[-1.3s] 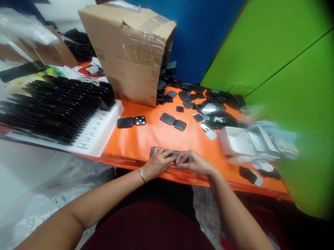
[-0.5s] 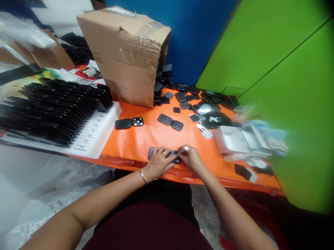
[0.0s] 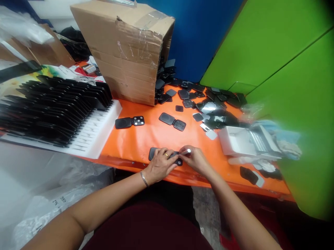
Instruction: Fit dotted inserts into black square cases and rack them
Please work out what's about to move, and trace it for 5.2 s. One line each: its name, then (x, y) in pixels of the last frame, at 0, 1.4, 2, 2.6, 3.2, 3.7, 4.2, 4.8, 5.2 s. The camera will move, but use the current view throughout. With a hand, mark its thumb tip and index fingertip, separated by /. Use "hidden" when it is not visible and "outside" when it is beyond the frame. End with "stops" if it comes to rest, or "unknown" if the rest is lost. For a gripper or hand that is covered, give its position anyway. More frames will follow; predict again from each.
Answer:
silver pen-shaped tool: (184, 152) (178, 150) (176, 153) (171, 152) (192, 146) (206, 147) stops
black hinged square case: (167, 156) (166, 157) (163, 157) (163, 156) (165, 157) (158, 154) (126, 133) stops
black hinged square case: (173, 122) (173, 122) (173, 122) (173, 122) (173, 122) (173, 122) (173, 122) (173, 123) (168, 147)
left hand: (177, 165)/(180, 156) (170, 163)/(173, 157) (170, 163)/(173, 155) (170, 161)/(170, 158) (171, 164)/(174, 154) (164, 161)/(162, 150) (129, 136)/(129, 129) (173, 126)/(173, 119) (170, 152)/(168, 141)
right hand: (180, 154)/(180, 154) (174, 152)/(174, 152) (173, 154)/(171, 154) (169, 160)/(169, 161) (185, 148)/(186, 145) (198, 146)/(200, 144) (199, 146)/(199, 144) (199, 145)/(199, 144) (204, 145)/(203, 145)

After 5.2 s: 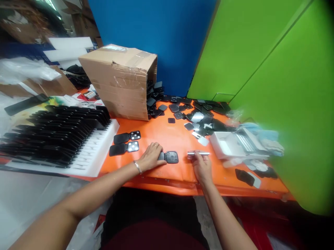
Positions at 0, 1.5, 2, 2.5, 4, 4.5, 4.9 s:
silver pen-shaped tool: (199, 153) (179, 159) (179, 161) (179, 163) (178, 160) (178, 160) (180, 162)
left hand: (167, 162)/(163, 152) (171, 168)/(171, 158) (172, 168)/(170, 157) (171, 168)/(171, 157) (171, 168)/(170, 156) (170, 169)/(176, 168) (169, 168)/(176, 167)
right hand: (195, 151)/(195, 151) (176, 165)/(175, 164) stops

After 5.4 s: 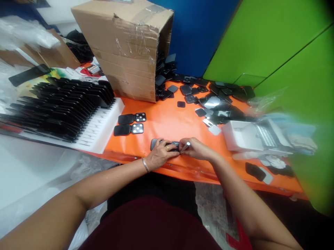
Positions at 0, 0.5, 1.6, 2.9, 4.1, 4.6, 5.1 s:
silver pen-shaped tool: (185, 148) (186, 146) (188, 149) (184, 150) (172, 150) (175, 149) (174, 153)
left hand: (175, 154)/(180, 154) (174, 154)/(180, 153) (174, 153)/(179, 152) (174, 154)/(180, 154) (168, 154)/(172, 147) (167, 151)/(171, 147) (166, 152)/(170, 152)
right hand: (183, 153)/(182, 152) (181, 154)/(182, 152) (182, 152)/(181, 152) (182, 159)/(181, 157) (171, 151)/(168, 151) (172, 152)/(169, 152) (172, 160)/(170, 159)

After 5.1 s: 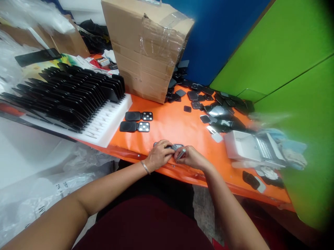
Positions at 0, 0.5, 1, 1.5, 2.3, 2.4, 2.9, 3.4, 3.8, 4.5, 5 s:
silver pen-shaped tool: (181, 155) (188, 145) (179, 143) (180, 143) (180, 140) (184, 138) (198, 144) (187, 151) (187, 149) (190, 154) (189, 151)
left hand: (172, 152)/(176, 154) (173, 155)/(177, 155) (173, 154)/(176, 149) (173, 155)/(176, 149) (173, 155)/(176, 154) (173, 155)/(176, 153) (171, 151)/(176, 152) (176, 162)/(181, 157) (178, 157)/(180, 154) stops
right hand: (178, 161)/(176, 160) (182, 146)/(182, 145) (178, 146)/(175, 146) (177, 146)/(175, 147) (174, 143)/(175, 143) (177, 139)/(178, 140) (192, 142)/(191, 143) (183, 151)/(183, 151) (184, 152)/(182, 151) (189, 160)/(188, 160) (182, 152)/(183, 151)

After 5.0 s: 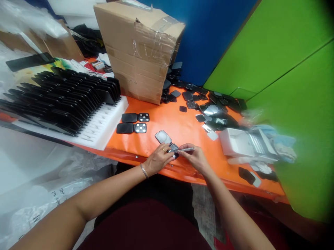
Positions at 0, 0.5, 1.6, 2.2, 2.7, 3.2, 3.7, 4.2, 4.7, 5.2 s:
silver pen-shaped tool: (185, 150) (177, 149) (186, 151) (179, 152) (178, 147) (177, 152) (189, 154) (189, 148) (187, 148) (181, 147)
black hinged square case: (168, 143) (167, 143) (169, 144) (169, 143) (168, 141) (169, 142) (171, 144) (177, 147) stops
left hand: (174, 157)/(176, 154) (173, 158)/(174, 156) (172, 158)/(175, 155) (174, 157)/(174, 159) (172, 156)/(173, 158) (170, 155)/(174, 156) (171, 166)/(174, 158) (176, 160)/(176, 156) (180, 160)/(175, 147) (172, 153)/(172, 143)
right hand: (178, 151)/(179, 150) (176, 151)/(173, 151) (181, 153)/(180, 153) (176, 154)/(174, 154) (174, 150)/(175, 150) (175, 155)/(172, 154) (183, 157)/(183, 156) (182, 147)/(183, 146) (183, 148)/(184, 148) (177, 150)/(176, 149)

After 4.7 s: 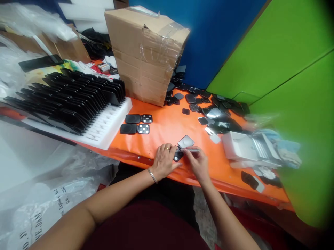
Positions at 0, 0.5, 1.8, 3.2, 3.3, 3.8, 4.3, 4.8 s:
silver pen-shaped tool: (189, 150) (184, 149) (182, 150) (177, 148) (178, 147) (177, 149) (191, 149) (183, 152)
left hand: (182, 162)/(178, 149) (175, 155)/(175, 144) stops
right hand: (186, 150)/(187, 150) (179, 152)/(178, 151) (182, 153)/(179, 153) (176, 149)/(174, 149) (177, 150)/(174, 149) (175, 153)/(174, 153) (185, 151)/(186, 150) (180, 153)/(179, 153)

